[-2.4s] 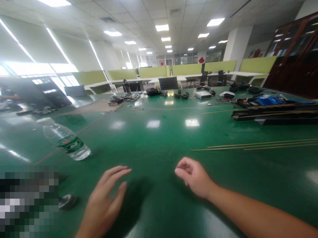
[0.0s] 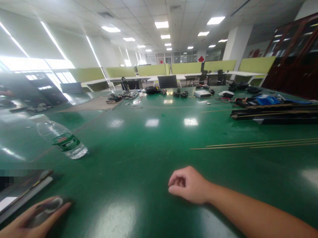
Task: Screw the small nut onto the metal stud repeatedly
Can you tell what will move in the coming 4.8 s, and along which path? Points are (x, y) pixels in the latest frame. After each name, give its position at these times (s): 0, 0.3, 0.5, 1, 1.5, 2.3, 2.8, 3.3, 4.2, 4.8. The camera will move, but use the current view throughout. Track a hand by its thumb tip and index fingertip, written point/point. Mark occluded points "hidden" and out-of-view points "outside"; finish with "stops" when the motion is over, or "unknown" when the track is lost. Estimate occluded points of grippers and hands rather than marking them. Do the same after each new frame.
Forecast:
metal stud with cylindrical base: hidden (104, 170) (150, 160) (166, 168) (167, 167) (168, 171) (168, 173) (168, 173) (166, 172) (164, 171)
right hand: (169, 192)/(170, 190) (170, 190)/(169, 187) (175, 176)/(174, 170) (179, 182)/(177, 177) (178, 184)/(175, 179) (175, 179)/(173, 171) (175, 179)/(172, 176) (175, 179)/(173, 177) (174, 178)/(174, 177) (173, 174)/(175, 175)

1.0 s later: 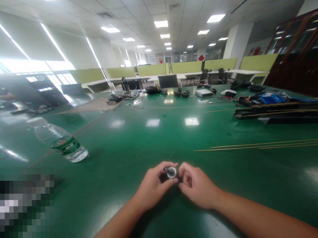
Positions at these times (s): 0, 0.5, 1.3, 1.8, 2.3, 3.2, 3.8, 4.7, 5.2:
metal stud with cylindrical base: (170, 173) (172, 172) (173, 176) (172, 177) (173, 178) (170, 177) (168, 175) (130, 159) (103, 179)
left hand: (177, 180)/(177, 168) (175, 178)/(174, 169) (173, 181)/(176, 171) (172, 181)/(173, 175) (172, 182)/(174, 175) (170, 181)/(172, 174) (168, 179)/(170, 172) (135, 160)/(134, 157) unknown
right hand: (184, 186)/(181, 181) (182, 189)/(180, 183) (180, 183)/(177, 175) (179, 183)/(176, 179) (179, 184)/(178, 181) (178, 182)/(179, 181) (177, 178)/(179, 179) (177, 172)/(181, 175) (177, 174)/(180, 176)

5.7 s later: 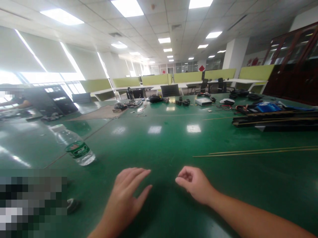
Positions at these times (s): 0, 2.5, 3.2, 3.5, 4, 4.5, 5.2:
metal stud with cylindrical base: (73, 206) hidden (171, 168) (170, 168) (170, 168) (169, 169) (172, 178)
right hand: (177, 179)/(179, 180) (176, 186)/(176, 187) (178, 182)/(174, 166) (178, 185)/(173, 168) (178, 186)/(173, 168) (178, 187)/(173, 169) (179, 188)/(176, 174)

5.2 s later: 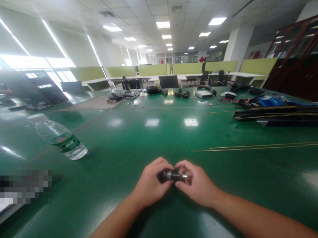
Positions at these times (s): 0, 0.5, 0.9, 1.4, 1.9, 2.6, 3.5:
metal stud with cylindrical base: (172, 176) (172, 176) (173, 179) (172, 177) (170, 177) (165, 172) hidden
small metal nut: hidden hidden hidden (187, 178) (185, 178) (181, 174) (177, 178)
left hand: (171, 179)/(175, 174) (172, 180)/(173, 176) (173, 182)/(175, 177) (172, 181)/(173, 177) (169, 179)/(171, 175) (164, 175)/(166, 170) unknown
right hand: (179, 185)/(175, 171) (179, 183)/(176, 178) (178, 184)/(178, 182) (179, 184)/(179, 181) (179, 182)/(180, 180) (180, 179)/(181, 177) (178, 184)/(178, 180)

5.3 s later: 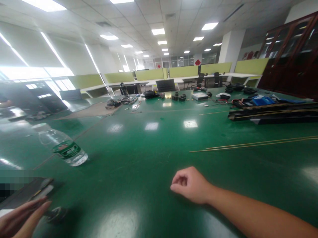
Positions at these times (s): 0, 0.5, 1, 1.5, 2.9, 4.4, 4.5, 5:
metal stud with cylindrical base: (56, 214) (82, 191) (101, 175) (168, 165) (168, 173) (166, 176) (166, 176) (162, 172)
right hand: (172, 188)/(173, 188) (172, 188)/(173, 189) (172, 189)/(173, 189) (175, 182)/(169, 163) (176, 185)/(170, 172) (174, 179)/(174, 180) (174, 179)/(175, 180) (175, 175)/(176, 177)

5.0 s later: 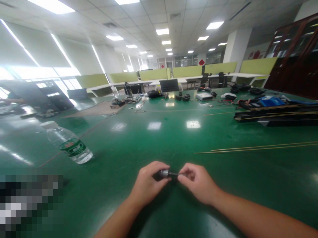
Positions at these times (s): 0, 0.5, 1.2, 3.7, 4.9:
metal stud with cylindrical base: (167, 173) (156, 160) (59, 206) hidden (180, 178)
left hand: (168, 178)/(170, 170) (160, 164)/(157, 156) (68, 204)/(53, 191) unknown
right hand: (180, 177)/(181, 178) (179, 179)/(181, 180) (179, 182)/(180, 183) (182, 189)/(180, 189) (186, 190)/(193, 191)

